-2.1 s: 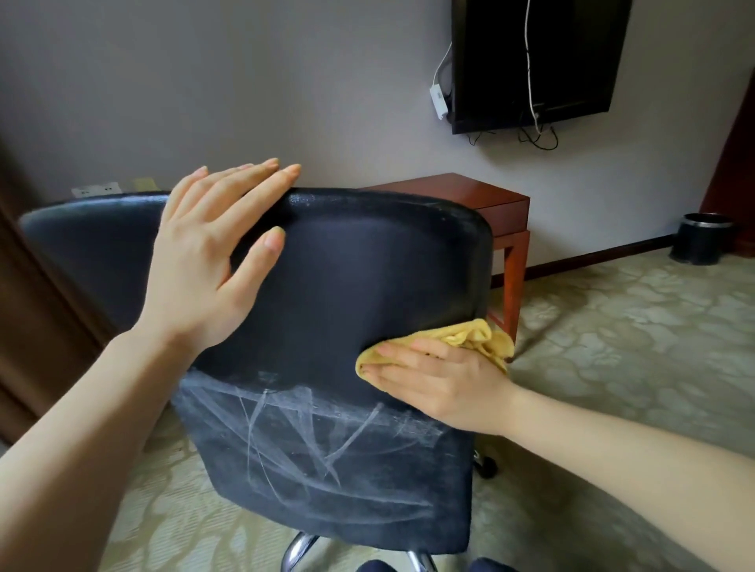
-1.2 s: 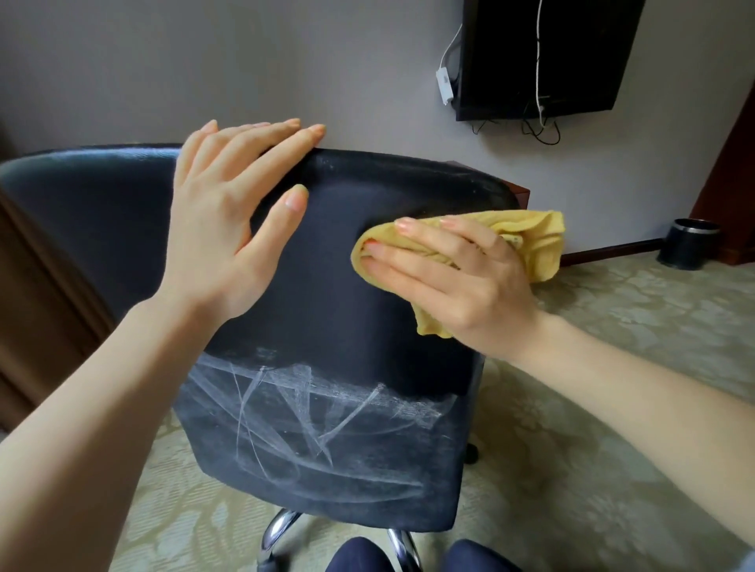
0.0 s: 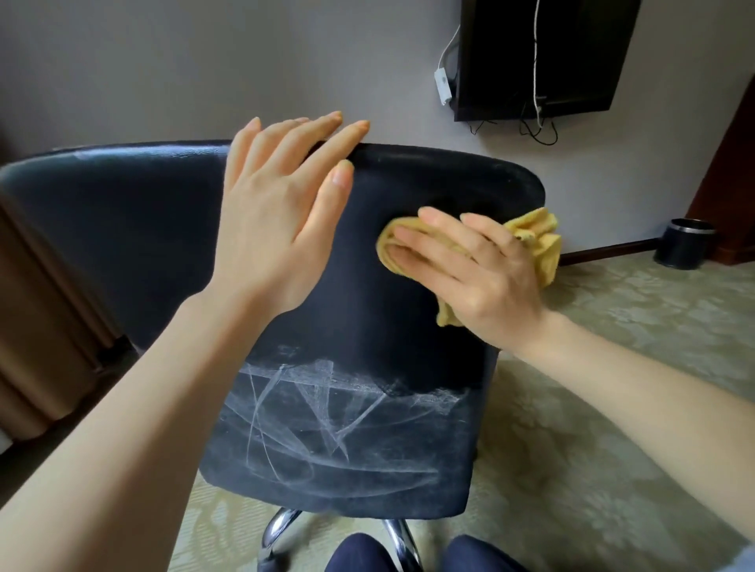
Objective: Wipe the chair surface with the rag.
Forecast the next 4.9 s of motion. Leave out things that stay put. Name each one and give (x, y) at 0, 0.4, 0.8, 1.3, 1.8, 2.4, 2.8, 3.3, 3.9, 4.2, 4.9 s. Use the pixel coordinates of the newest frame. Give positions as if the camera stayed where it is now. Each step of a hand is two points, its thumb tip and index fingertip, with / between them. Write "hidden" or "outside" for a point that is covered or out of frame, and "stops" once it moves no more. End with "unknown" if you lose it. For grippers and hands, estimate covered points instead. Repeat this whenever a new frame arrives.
yellow cleaning rag: (478, 245) (336, 289) (373, 359) (367, 294) (250, 326) (383, 362) (349, 324) (258, 366) (313, 419) (300, 460) (293, 467)
black office chair: (330, 318) (348, 261) (334, 280) (318, 256) (313, 269) (329, 272) (323, 260) (322, 284) (360, 286) stops
left hand: (336, 152)/(357, 115) (278, 251)/(271, 180) (237, 386)/(204, 335) (247, 410)/(201, 364) (183, 415)/(131, 373) (171, 347)/(105, 340) (111, 359)/(153, 346) (114, 376)/(175, 357) (249, 448)/(256, 445) (293, 465)/(317, 450) (278, 449)/(312, 452)
right hand: (416, 252)/(390, 238) (275, 306)/(253, 288) (359, 396)/(325, 384) (319, 306)/(292, 303) (224, 359)/(190, 344) (361, 394)/(341, 395) (304, 339)/(285, 340) (208, 412)/(191, 411) (308, 470)/(300, 480) (307, 515)/(293, 525) (298, 482)/(275, 486)

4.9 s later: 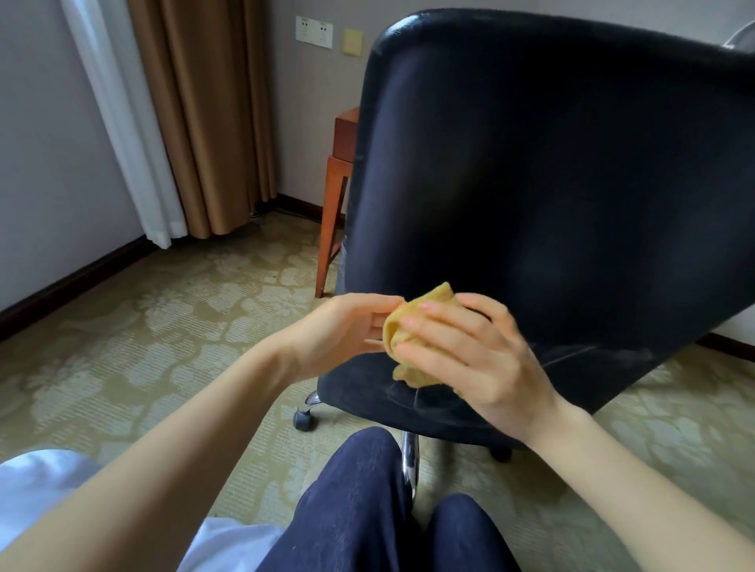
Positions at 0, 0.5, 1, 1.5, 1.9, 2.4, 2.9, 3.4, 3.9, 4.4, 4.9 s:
yellow cleaning rag: (415, 327) (392, 343) (398, 327) (388, 253) (359, 239) (408, 327) (414, 255) (393, 337) (436, 263) (393, 273) (471, 334)
black office chair: (531, 236) (531, 236) (531, 236) (531, 236) (492, 235) (500, 236) (496, 225) (467, 240) (479, 228) (463, 243) (466, 244)
left hand: (410, 307)/(431, 328) (397, 302)/(424, 312) (391, 316)/(394, 293) (343, 306)/(338, 273) (271, 263)/(285, 246) (355, 218)/(346, 212) (343, 225)/(352, 207) (333, 215)/(332, 194) (361, 280)/(335, 232) (345, 300)/(327, 243) (345, 290)/(329, 237)
right hand: (415, 339)/(400, 329) (404, 331)/(404, 295) (382, 353)/(418, 305) (394, 261)/(397, 229) (333, 243)/(328, 248) (410, 335)/(392, 334) (410, 265)/(403, 256) (399, 343)/(381, 338) (436, 276)/(427, 273) (384, 284)/(373, 287) (463, 353)/(447, 351)

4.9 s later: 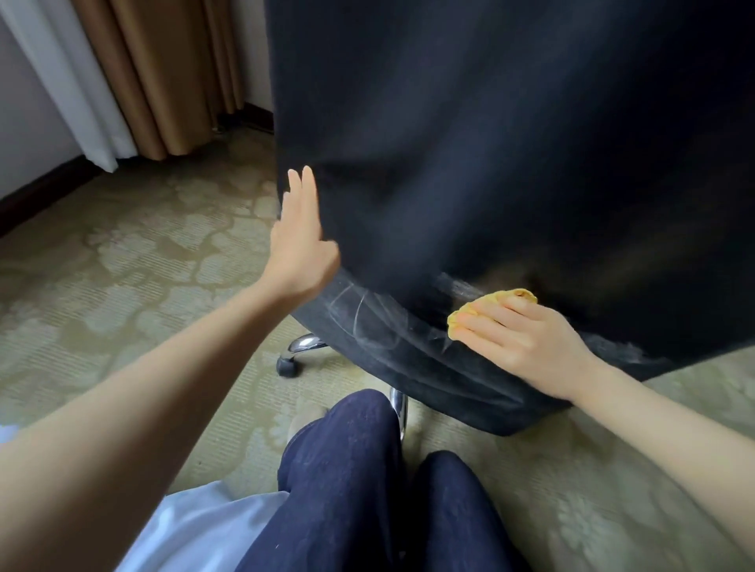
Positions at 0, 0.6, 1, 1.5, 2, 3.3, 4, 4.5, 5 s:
yellow cleaning rag: (490, 302) (460, 201) (471, 320) (575, 240) (440, 201) (504, 255) (629, 322) (515, 367) (601, 443)
black office chair: (484, 177) (510, 161) (501, 169) (537, 156) (530, 166) (558, 192) (610, 198) (591, 191) (702, 232)
left hand: (326, 241)/(302, 165) (390, 291)/(361, 217) (397, 280)/(362, 217) (380, 267)/(353, 206) (391, 246)/(369, 190) (415, 256)/(388, 174) (442, 297)/(415, 217) (464, 301)/(433, 222) (520, 366)/(504, 301)
right hand: (478, 325)/(457, 321) (433, 219)/(418, 219) (457, 337)/(445, 338) (552, 265)/(533, 260) (423, 224)/(408, 230) (485, 270)/(466, 269) (616, 335)/(604, 325) (509, 377)/(492, 366) (592, 446)/(616, 414)

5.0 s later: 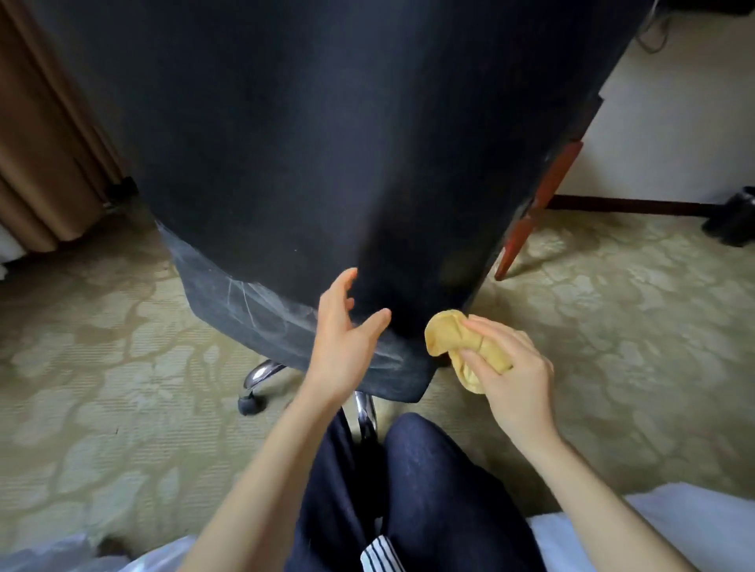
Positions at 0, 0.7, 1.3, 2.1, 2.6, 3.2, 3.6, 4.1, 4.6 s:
yellow cleaning rag: (462, 344) (357, 357) (345, 371) (334, 378) (350, 383) (367, 394) (363, 397) (352, 387) (397, 370)
left hand: (383, 308)/(358, 263) (295, 333)/(283, 314) (325, 360)/(334, 359) (248, 309)/(261, 317) (333, 368)/(335, 376) (303, 365)/(307, 333) (317, 349)/(331, 372) (345, 339)/(337, 341) (313, 322)/(314, 309)
right hand: (462, 350)/(462, 318) (405, 326)/(390, 329) (363, 338)/(348, 331) (395, 349)/(387, 325) (371, 356)/(375, 329) (384, 360)/(383, 317) (392, 367)/(389, 334) (381, 369)/(353, 366) (419, 347)/(391, 339)

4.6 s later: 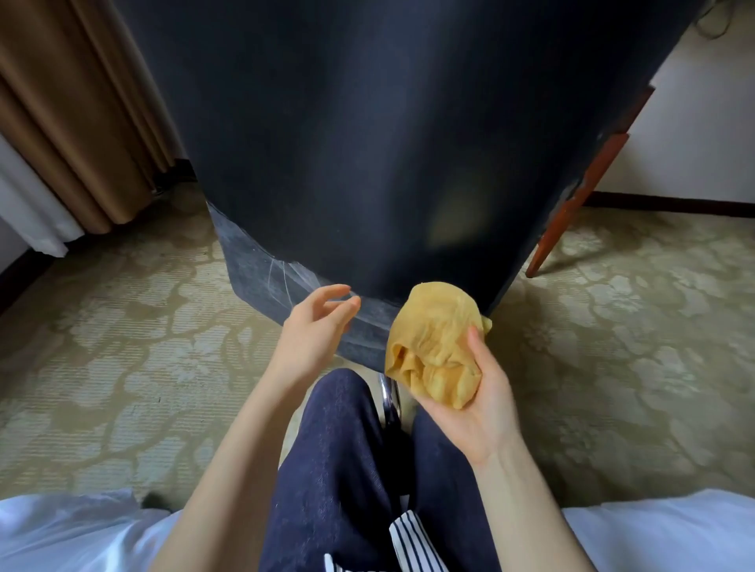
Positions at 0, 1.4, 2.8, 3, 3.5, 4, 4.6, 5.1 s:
yellow cleaning rag: (436, 342) (484, 285) (507, 279) (486, 248) (330, 215) (379, 306) (298, 165) (275, 249)
black office chair: (383, 142) (392, 150) (411, 159) (390, 152) (311, 166) (334, 166) (296, 166) (317, 187)
left hand: (356, 294)/(356, 284) (361, 247)/(322, 207) (367, 247)/(325, 210) (349, 255)/(326, 216) (276, 269)/(272, 237) (291, 264)/(266, 227) (264, 256)/(259, 228) (233, 264)/(216, 229)
right hand: (461, 319)/(429, 315) (499, 293)/(489, 297) (521, 287)/(503, 285) (492, 253)/(484, 260) (329, 224)/(334, 238) (401, 325)/(380, 312) (299, 187)/(296, 190) (288, 281)/(271, 263)

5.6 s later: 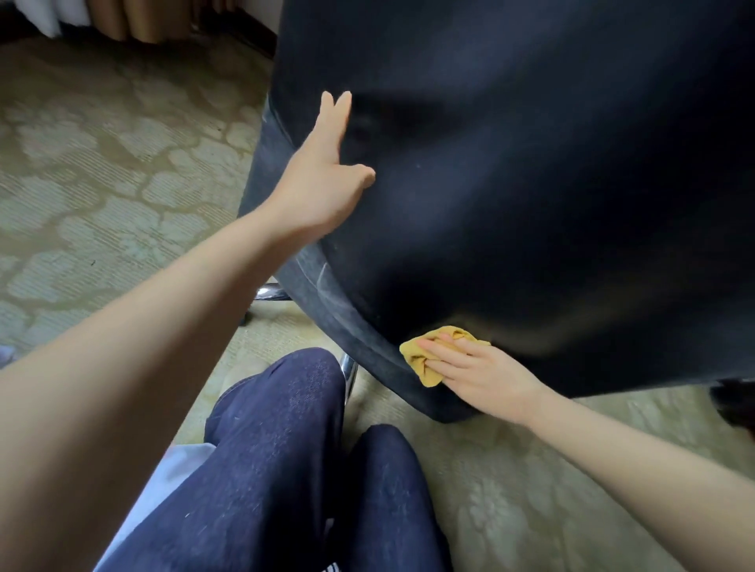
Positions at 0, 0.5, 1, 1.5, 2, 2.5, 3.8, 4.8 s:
yellow cleaning rag: (436, 351) (425, 197) (302, 120) (357, 260) (343, 165) (302, 263) (249, 244) (348, 196)
black office chair: (501, 153) (486, 143) (449, 150) (471, 144) (480, 135) (446, 179) (413, 196) (451, 178)
left hand: (363, 171)/(346, 86) (312, 138)/(328, 87) (272, 15)/(273, 23) (274, 48)/(303, 58) (247, 59)/(303, 114) (250, 124)/(274, 120) (225, 132)/(253, 153) (261, 127)/(290, 144)
right hand: (470, 378)/(438, 353) (427, 217)/(411, 205) (274, 169)/(257, 119) (375, 298)/(355, 269) (344, 198)/(319, 173) (309, 300)/(279, 269) (254, 279)/(248, 255) (350, 213)/(340, 206)

